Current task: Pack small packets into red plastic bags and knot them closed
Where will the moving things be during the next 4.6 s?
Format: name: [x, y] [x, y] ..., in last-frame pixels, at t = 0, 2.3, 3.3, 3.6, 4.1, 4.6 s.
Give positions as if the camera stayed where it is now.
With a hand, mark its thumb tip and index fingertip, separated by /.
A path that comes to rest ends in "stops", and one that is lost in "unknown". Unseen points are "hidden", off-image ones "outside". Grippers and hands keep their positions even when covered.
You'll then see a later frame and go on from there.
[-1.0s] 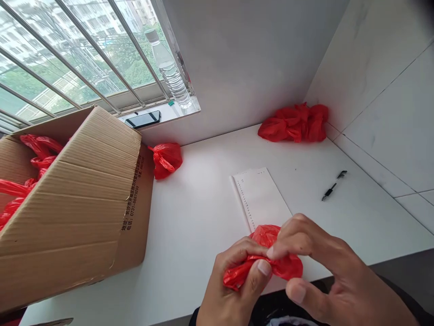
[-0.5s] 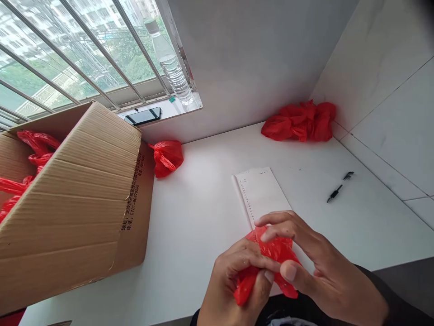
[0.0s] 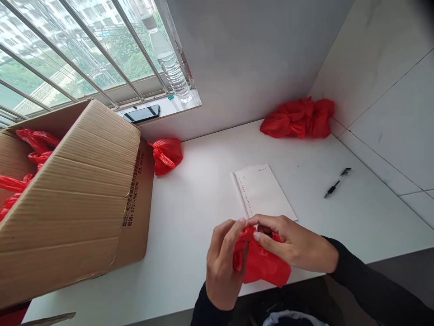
red plastic bag: [262, 259] [186, 143] stops
red plastic bag: [279, 122] [279, 122] [282, 127] [280, 188] [265, 221] [266, 227]
left hand: [239, 241]/[247, 220] [196, 158]/[192, 147] unknown

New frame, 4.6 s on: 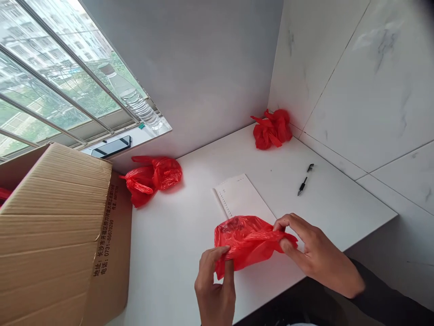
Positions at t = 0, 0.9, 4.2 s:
red plastic bag: [247, 242] [244, 247] [249, 276]
left hand: [229, 257]/[228, 251] [214, 263]/[210, 254] [217, 280]/[220, 291]
right hand: [282, 236]/[278, 237] [282, 231]/[284, 241] [269, 263]/[253, 262]

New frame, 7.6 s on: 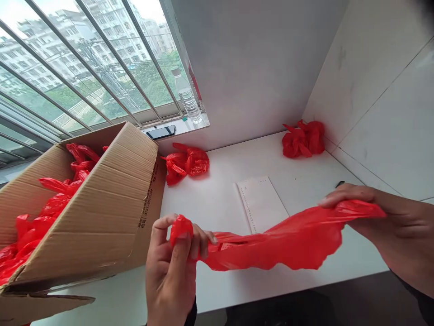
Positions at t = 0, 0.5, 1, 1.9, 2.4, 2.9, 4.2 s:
red plastic bag: [278, 243] [281, 236] [279, 264] [265, 254] [267, 258] [261, 254] [206, 167]
left hand: [180, 232]/[181, 229] [186, 237]/[204, 231] unknown

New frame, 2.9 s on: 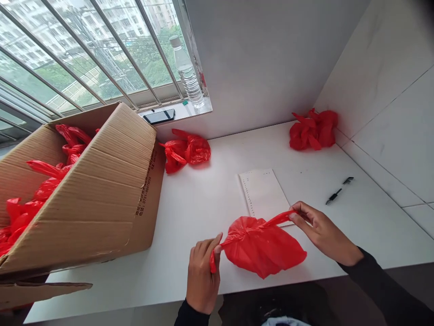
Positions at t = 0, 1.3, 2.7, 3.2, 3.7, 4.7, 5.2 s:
red plastic bag: [262, 247] [206, 155] [210, 138] [213, 144] stops
red plastic bag: [303, 133] [303, 133] [303, 133] [303, 133] [289, 163] [269, 259] [264, 247]
left hand: [219, 249]/[225, 233] [202, 146]/[199, 144] [220, 143]/[213, 134] unknown

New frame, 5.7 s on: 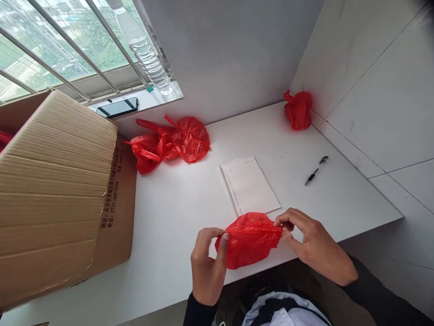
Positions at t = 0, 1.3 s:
left hand: [226, 238]/[228, 238] [222, 254]/[217, 248]
right hand: [284, 231]/[277, 232] [278, 271]/[264, 275]

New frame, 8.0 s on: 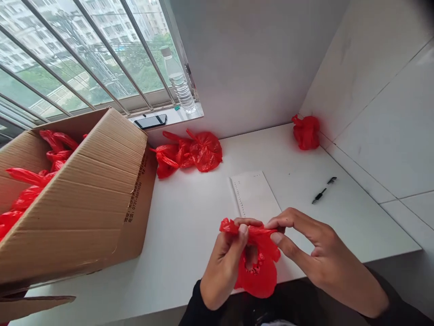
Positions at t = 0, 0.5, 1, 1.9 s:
red plastic bag: [256, 263] [257, 264] [254, 271] [248, 253]
left hand: [248, 227]/[264, 229] [260, 239]/[260, 250] [261, 271]/[258, 267] [213, 262]/[219, 242]
right hand: [276, 238]/[268, 237] [267, 252]/[255, 238] [254, 237]/[240, 236] [274, 227]/[276, 236]

